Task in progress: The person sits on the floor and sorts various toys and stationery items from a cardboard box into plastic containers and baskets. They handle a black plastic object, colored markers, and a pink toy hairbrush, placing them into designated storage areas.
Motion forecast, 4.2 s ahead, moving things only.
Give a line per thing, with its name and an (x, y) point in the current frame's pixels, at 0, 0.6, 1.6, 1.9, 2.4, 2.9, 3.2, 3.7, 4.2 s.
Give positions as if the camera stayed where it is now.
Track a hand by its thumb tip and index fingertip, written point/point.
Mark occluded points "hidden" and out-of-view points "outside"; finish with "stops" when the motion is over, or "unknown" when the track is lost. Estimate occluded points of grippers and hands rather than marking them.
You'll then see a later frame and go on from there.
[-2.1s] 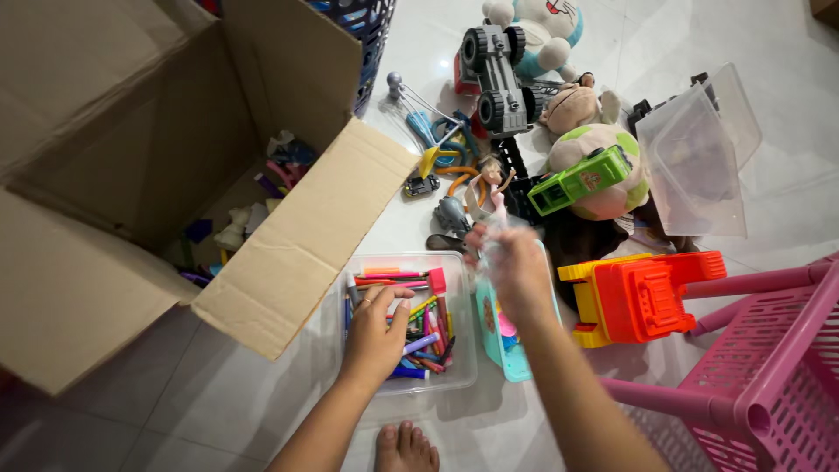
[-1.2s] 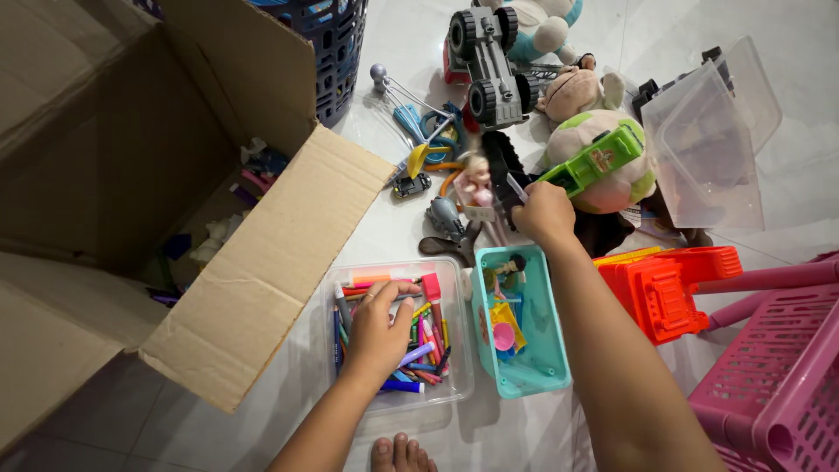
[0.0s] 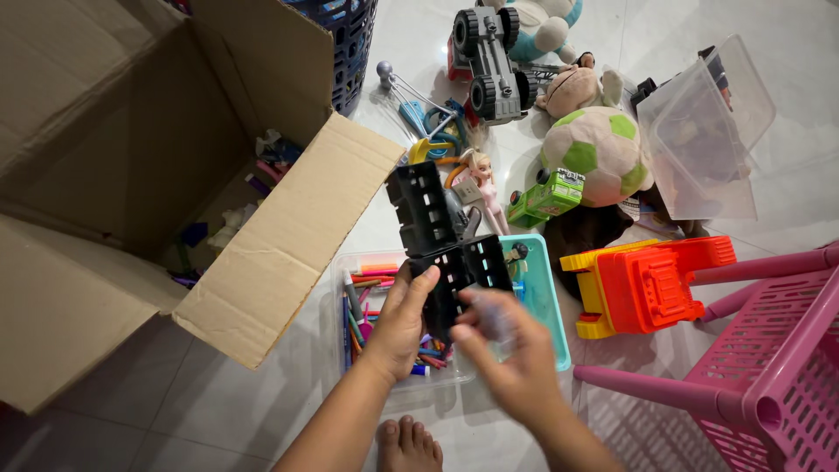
black plastic compartment organizer: (443, 249) (445, 282) (442, 263) (441, 258) (465, 298) (457, 287) (439, 273) (495, 283) (472, 250)
small clear plastic lid: (488, 315) (529, 281) (506, 290) (504, 275) (557, 239) (564, 245) (551, 261) (541, 250) (530, 238)
left hand: (430, 270)/(441, 256) (415, 274)/(436, 271) (418, 263)/(440, 255) (421, 266)/(441, 254) (467, 333)/(456, 261) (501, 361)/(476, 280) (495, 318)/(430, 255) (481, 331)/(477, 271) (438, 297)/(450, 250)
right hand: (464, 329)/(472, 292) (561, 257)/(525, 249) (526, 349)/(530, 298) (527, 304)/(531, 279) (565, 280)/(576, 258) (574, 269)/(580, 231) (568, 270)/(566, 262) (550, 253)/(526, 237) (549, 234)/(540, 233)

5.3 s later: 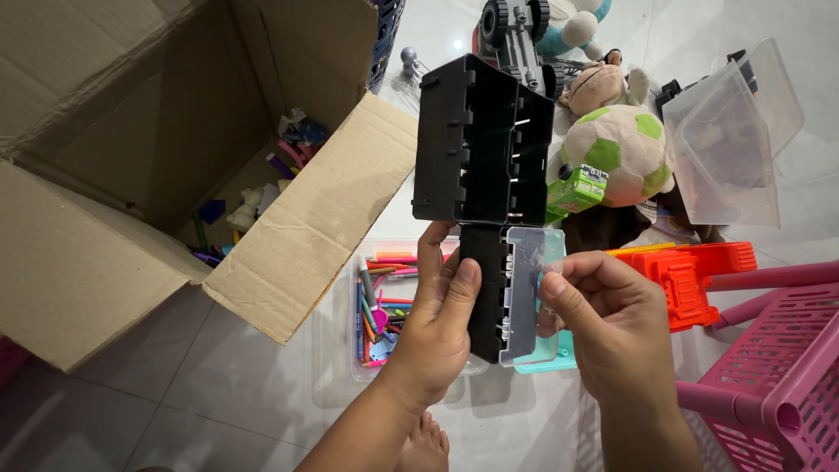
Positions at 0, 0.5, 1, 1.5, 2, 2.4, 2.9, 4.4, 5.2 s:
black plastic compartment organizer: (482, 197) (490, 198) (493, 197) (499, 201) (498, 216) (518, 251) (510, 298) (485, 310) (490, 306)
small clear plastic lid: (534, 295) (535, 295) (551, 295) (545, 301) (538, 307) (604, 232) (550, 274) (545, 288) (548, 286)
left hand: (468, 262)/(462, 217) (472, 262)/(462, 217) (473, 260)/(466, 216) (481, 268)/(471, 220) (482, 279)/(471, 231) (505, 307)/(501, 255) (417, 241)/(461, 206) (484, 244)/(471, 219) (478, 236)/(469, 218)
right hand: (554, 280)/(548, 275) (554, 277)/(550, 275) (573, 275)/(570, 267) (559, 285)/(561, 280) (552, 295)/(556, 293) (631, 220)/(607, 193) (575, 244)/(567, 246) (566, 252)/(562, 273) (573, 248)/(567, 264)

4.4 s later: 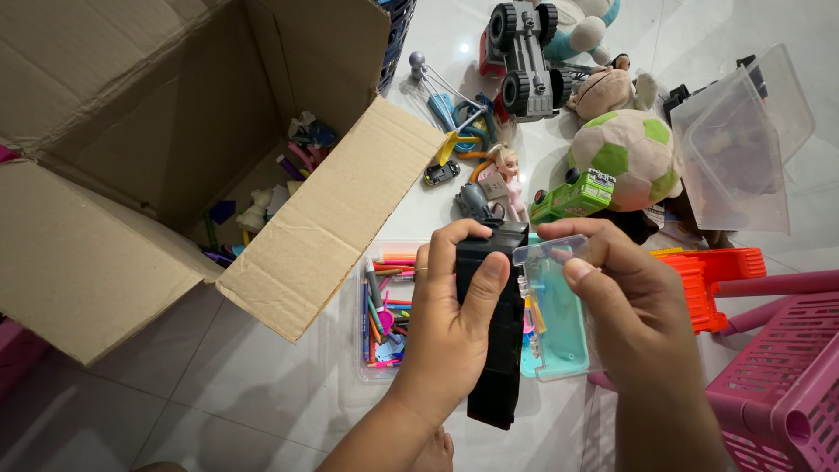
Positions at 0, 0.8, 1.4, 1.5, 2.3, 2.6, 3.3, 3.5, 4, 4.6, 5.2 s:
black plastic compartment organizer: (498, 321) (503, 318) (506, 318) (503, 317) (501, 314) (503, 314) (506, 318) (507, 321) (509, 344) (505, 334) (495, 326)
small clear plastic lid: (557, 302) (560, 299) (553, 297) (552, 296) (558, 299) (566, 296) (572, 296) (571, 296) (568, 314) (565, 306) (555, 293)
left hand: (500, 257)/(486, 231) (494, 248)/(484, 230) (494, 245)/(480, 225) (493, 244)/(478, 226) (491, 248)/(481, 228) (501, 246)/(487, 225) (500, 242)/(490, 223) (503, 243)/(493, 223) (514, 252)/(511, 241) (517, 253)/(501, 231) (504, 244)/(485, 227)
right hand: (579, 267)/(575, 287) (586, 263)/(579, 279) (575, 258)/(570, 280) (574, 257)/(567, 279) (546, 277)/(573, 282) (555, 280)/(571, 236) (559, 277)/(578, 234) (557, 276)/(577, 233) (552, 287)/(554, 250) (548, 266)/(549, 242) (535, 259)/(538, 237)

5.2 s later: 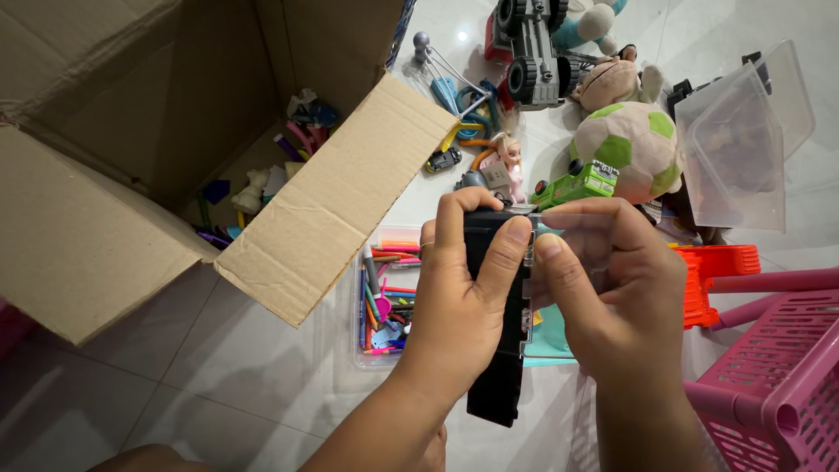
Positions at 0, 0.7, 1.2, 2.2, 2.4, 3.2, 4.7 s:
black plastic compartment organizer: (507, 315) (483, 281) (494, 254) (393, 239) (399, 250) (403, 267) (431, 235)
small clear plastic lid: (569, 282) (541, 245) (579, 236) (494, 195) (513, 205) (533, 197) (547, 172)
left hand: (521, 229)/(498, 212) (485, 185)/(478, 179) (489, 226)/(451, 149) (292, 165)/(432, 184) (342, 189)/(437, 181) (372, 170)/(403, 72) (411, 126)/(461, 81)
right hand: (550, 246)/(553, 224) (513, 294)/(526, 182) (533, 305)/(559, 156) (478, 262)/(480, 201) (488, 275)/(493, 210) (498, 264)/(511, 258) (507, 226)/(502, 212)

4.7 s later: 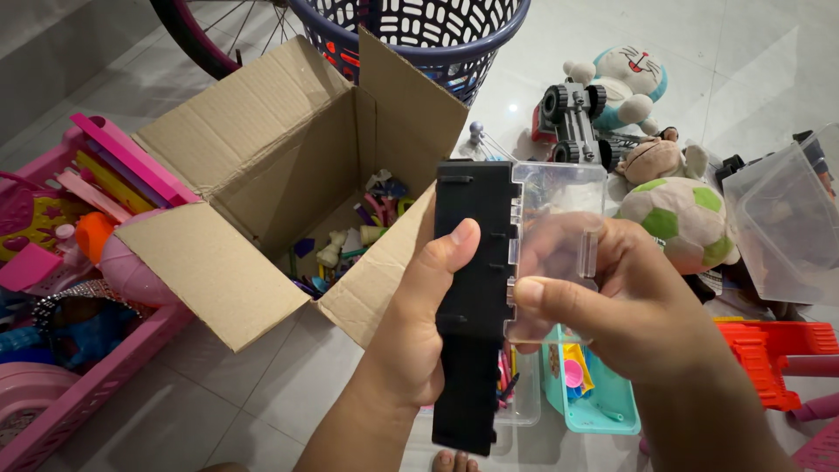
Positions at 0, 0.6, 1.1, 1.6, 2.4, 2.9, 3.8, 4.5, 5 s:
black plastic compartment organizer: (473, 295) (477, 266) (481, 264) (477, 242) (452, 281) (466, 304) (479, 327) (493, 325) (494, 321)
small clear plastic lid: (556, 252) (565, 224) (568, 223) (571, 232) (518, 247) (539, 269) (650, 262) (563, 268) (575, 280)
left hand: (460, 227)/(492, 195) (469, 218)/(445, 139) (475, 220)/(452, 141) (490, 237)/(439, 133) (444, 244)/(429, 176) (462, 271)/(450, 196) (430, 250)/(495, 264) (477, 279)/(470, 207) (485, 283)/(462, 205)
right hand: (529, 290)/(525, 280) (542, 273)/(546, 270) (543, 270)/(551, 277) (511, 289)/(531, 284) (525, 262)/(511, 265) (544, 274)/(532, 245) (631, 256)/(632, 253) (574, 295)/(581, 272) (578, 279)/(582, 197)

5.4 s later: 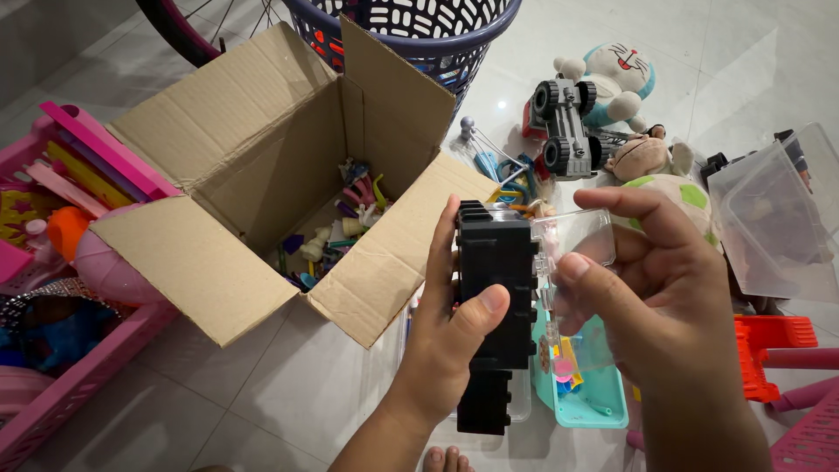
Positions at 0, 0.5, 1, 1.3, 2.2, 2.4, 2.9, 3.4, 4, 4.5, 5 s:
black plastic compartment organizer: (494, 315) (495, 317) (494, 327) (490, 319) (498, 332) (490, 327) (477, 307) (469, 271) (474, 273) (468, 266) (461, 259)
small clear plastic lid: (577, 286) (575, 287) (567, 291) (565, 297) (575, 292) (560, 293) (543, 269) (542, 262) (554, 261) (546, 254) (545, 264)
left hand: (494, 293)/(459, 204) (492, 292)/(459, 205) (480, 285)/(469, 210) (489, 290)/(468, 205) (498, 297)/(493, 223) (493, 297)/(465, 214) (466, 266)/(456, 197) (478, 282)/(417, 186) (487, 282)/(423, 180) (475, 278)/(408, 175) (474, 281)/(391, 175)
right hand: (574, 264)/(581, 201) (569, 263)/(587, 199) (564, 269)/(579, 206) (556, 275)/(563, 208) (558, 270)/(568, 210) (543, 270)/(551, 214) (531, 297)/(570, 185) (525, 311)/(566, 185) (534, 324)/(538, 296) (533, 307)/(525, 310) (533, 324)/(531, 323)

